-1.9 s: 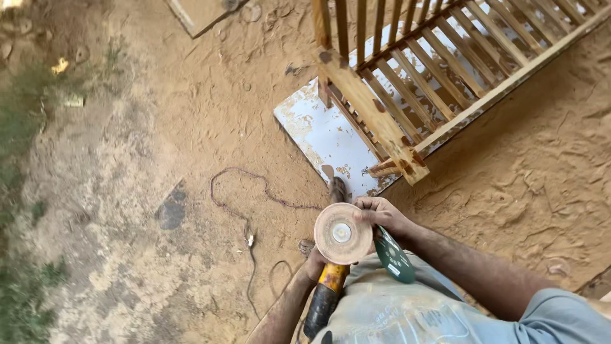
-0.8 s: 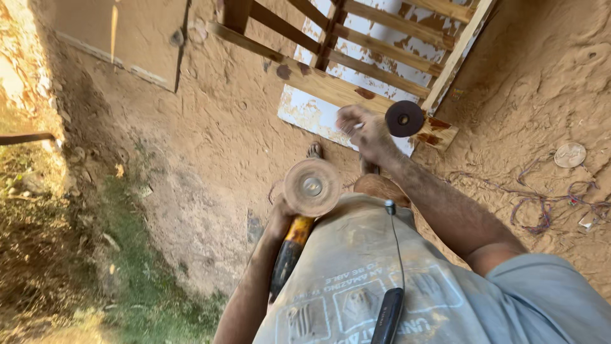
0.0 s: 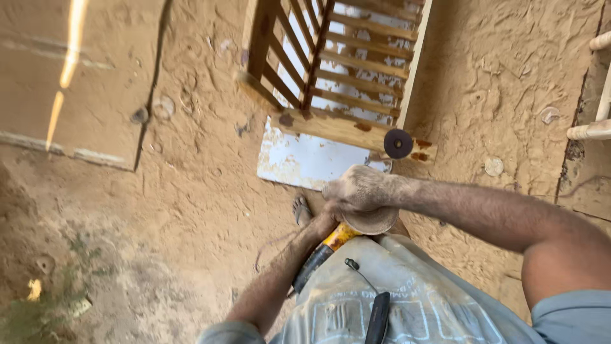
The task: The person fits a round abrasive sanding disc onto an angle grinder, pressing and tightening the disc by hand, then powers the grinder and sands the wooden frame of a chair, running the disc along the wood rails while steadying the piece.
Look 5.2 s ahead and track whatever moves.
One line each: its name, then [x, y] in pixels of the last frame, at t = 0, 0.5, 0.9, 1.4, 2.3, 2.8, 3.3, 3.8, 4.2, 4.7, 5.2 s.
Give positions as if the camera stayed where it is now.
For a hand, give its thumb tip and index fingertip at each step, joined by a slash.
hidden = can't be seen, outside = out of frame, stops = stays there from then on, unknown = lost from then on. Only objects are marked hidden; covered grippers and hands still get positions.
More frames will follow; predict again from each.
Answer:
yellow and black angle grinder: [339, 236] [329, 231] [329, 222] [320, 230] [317, 223] [313, 223] [289, 243] [271, 280] [284, 262] [285, 261] [291, 237]
dark maroon sanding disc: [398, 143] [398, 143] [398, 143] [398, 143] [398, 143] [398, 143] [398, 143] [398, 143] [379, 146] [386, 152] [313, 197]
worn tan sanding disc: [369, 216] [352, 214] [353, 202] [355, 189] [345, 188] [359, 173] [356, 163] [353, 129] [342, 131] stops
round metal lock nut: hidden hidden hidden [355, 192] [348, 189] hidden hidden hidden hidden hidden [337, 174]
left hand: [354, 214]/[362, 200] [342, 193]/[349, 184] [339, 198]/[346, 173] [329, 203]/[339, 175] [329, 206]/[333, 176] [325, 207]/[328, 179] [298, 219]/[302, 203] [272, 252]/[268, 238] [288, 239]/[284, 221] [289, 238]/[282, 217] [299, 216]/[296, 186]
right hand: [336, 211]/[339, 202] [324, 217]/[320, 175] [332, 204]/[342, 196] [309, 224]/[299, 212] [341, 204]/[344, 163] [365, 166]/[370, 145] [361, 146]/[365, 142] [364, 110]/[363, 109] [368, 129]/[383, 116] [382, 144]/[390, 141] [316, 185]/[332, 185]

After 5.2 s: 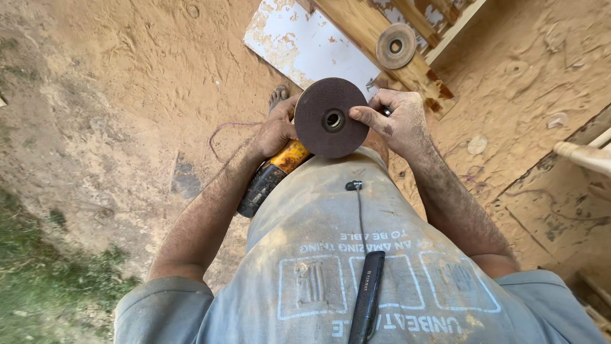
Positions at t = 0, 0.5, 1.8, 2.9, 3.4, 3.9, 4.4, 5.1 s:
dark maroon sanding disc: [332, 118] [332, 113] [331, 114] [335, 105] [335, 110] [332, 111] [330, 114] [336, 111]
round metal lock nut: [386, 111] [411, 90] [329, 119] [333, 109] [334, 113] [330, 115] [331, 119] [339, 116]
left hand: [311, 138]/[319, 97] [305, 134]/[314, 91] [313, 135]/[322, 100] [317, 130]/[325, 89] [317, 134]/[326, 101] [318, 133]/[324, 98] [311, 137]/[320, 103] [314, 136]/[312, 108]
right hand: [353, 112]/[370, 120] [405, 99]/[410, 76] [334, 131]/[328, 111] [341, 119]/[336, 99] [351, 122]/[334, 115] [342, 123]/[332, 116] [338, 126]/[335, 120] [332, 117]/[360, 111]

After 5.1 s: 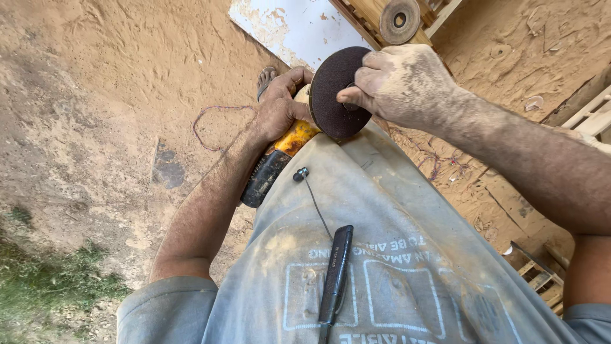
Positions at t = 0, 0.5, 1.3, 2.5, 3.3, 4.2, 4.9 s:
yellow and black angle grinder: [295, 139] [302, 143] [298, 138] [300, 147] [301, 155] [300, 155] [305, 150]
dark maroon sanding disc: [344, 93] [355, 109] [336, 85] [340, 101] [344, 111] [341, 112] [349, 104]
round metal lock nut: [350, 98] [356, 110] [336, 88] [345, 105] [348, 117] [345, 116] [354, 109]
left hand: [318, 122]/[316, 90] [329, 129]/[333, 89] [312, 117]/[316, 79] [318, 124]/[329, 80] [322, 136]/[332, 94] [323, 138]/[325, 102] [331, 133]/[333, 96]
right hand: [343, 100]/[373, 93] [368, 124]/[335, 81] [343, 86]/[351, 65] [354, 123]/[350, 102] [356, 122]/[356, 117] [361, 126]/[350, 110] [357, 111]/[385, 103]

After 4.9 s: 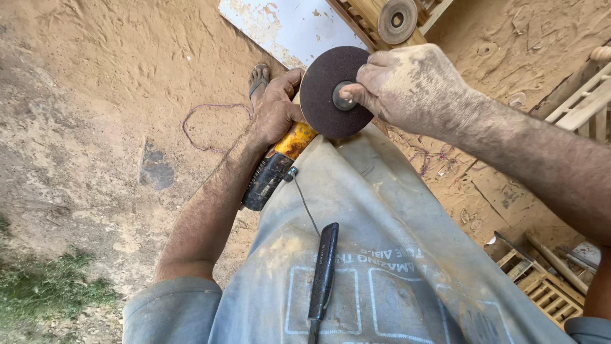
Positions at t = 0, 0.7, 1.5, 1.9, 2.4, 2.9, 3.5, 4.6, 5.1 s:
yellow and black angle grinder: [295, 140] [310, 149] [302, 149] [299, 146] [296, 139] [288, 141] [285, 146] [277, 157] [246, 180]
dark maroon sanding disc: [339, 93] [358, 111] [350, 107] [336, 94] [340, 87] [334, 89] [327, 106] [326, 124] [271, 154]
round metal lock nut: [344, 97] [358, 111] [350, 111] [336, 96] [343, 89] [338, 90] [332, 110] [393, 124] [460, 75]
left hand: [321, 123]/[322, 86] [336, 138]/[340, 99] [324, 136]/[319, 102] [319, 127]/[314, 95] [318, 122]/[319, 78] [311, 127]/[308, 93] [306, 129]/[306, 99] [301, 135]/[309, 112] [266, 129]/[271, 139]
right hand: [347, 98]/[375, 91] [366, 113]/[352, 81] [349, 120]/[343, 57] [317, 103]/[328, 79] [353, 71]/[374, 31] [333, 110]/[339, 62] [330, 123]/[336, 96] [401, 128]/[391, 122] [462, 65]/[468, 61]

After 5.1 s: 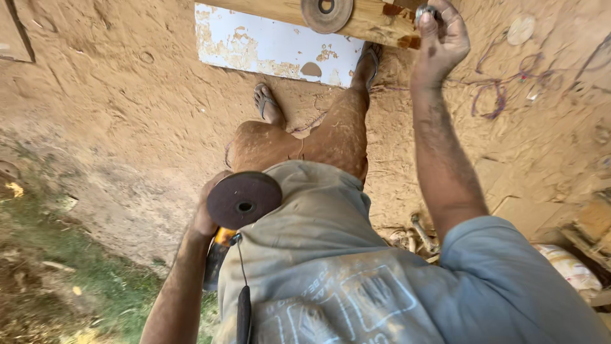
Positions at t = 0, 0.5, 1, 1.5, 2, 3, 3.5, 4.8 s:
yellow and black angle grinder: [225, 236] [225, 234] [223, 226] [229, 217] [238, 203] [244, 202] stops
dark maroon sanding disc: [243, 201] [243, 203] [243, 193] [258, 178] [259, 160] [248, 162] [263, 153] [255, 164]
round metal lock nut: [426, 14] [380, 20] [384, 57] [322, 237] [288, 211] [237, 173] [242, 172] [245, 177]
left hand: [226, 184]/[241, 184] [227, 186]/[242, 185] [230, 183]/[242, 176] [240, 175]/[246, 165] [246, 179]/[252, 148] [244, 162]/[247, 141] [249, 163]/[246, 135] [254, 182]/[250, 152]
right hand: [421, 1]/outside [343, 45]/outside [380, 50]/[389, 29] [321, 248]/[312, 220] [264, 181]/[256, 183] [248, 187]/[232, 169] [252, 190]/[238, 165] [250, 182]/[240, 174]

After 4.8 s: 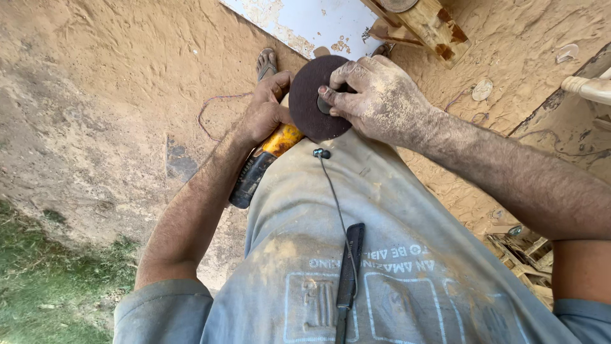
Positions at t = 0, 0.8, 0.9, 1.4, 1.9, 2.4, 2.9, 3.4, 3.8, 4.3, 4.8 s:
yellow and black angle grinder: [281, 141] [280, 133] [282, 134] [298, 149] [287, 141] [292, 146] [298, 139] [295, 145] [295, 141] [296, 141] [291, 146]
dark maroon sanding disc: [325, 99] [316, 81] [322, 86] [348, 119] [315, 86] [357, 126] [324, 91] [349, 129] [324, 101] [321, 118] [324, 137]
round metal lock nut: [327, 103] [319, 82] [324, 88] [349, 116] [313, 90] hidden hidden hidden hidden hidden hidden
left hand: [301, 123]/[307, 91] [296, 113]/[301, 65] [303, 115]/[305, 72] [324, 131]/[323, 87] [300, 117]/[294, 88] [313, 111]/[316, 83] [312, 114]/[299, 88] [314, 102]/[315, 87] [311, 122]/[299, 100] [309, 122]/[303, 105] [305, 118]/[310, 105]
right hand: [328, 111]/[323, 99] [317, 94]/[331, 70] [325, 100]/[339, 72] [352, 119]/[326, 95] [313, 89]/[326, 66] [303, 144]/[291, 111] [326, 26]/[334, 57] [312, 138]/[320, 107] [323, 46]/[334, 71] [297, 68]/[318, 76] [284, 115]/[308, 100]

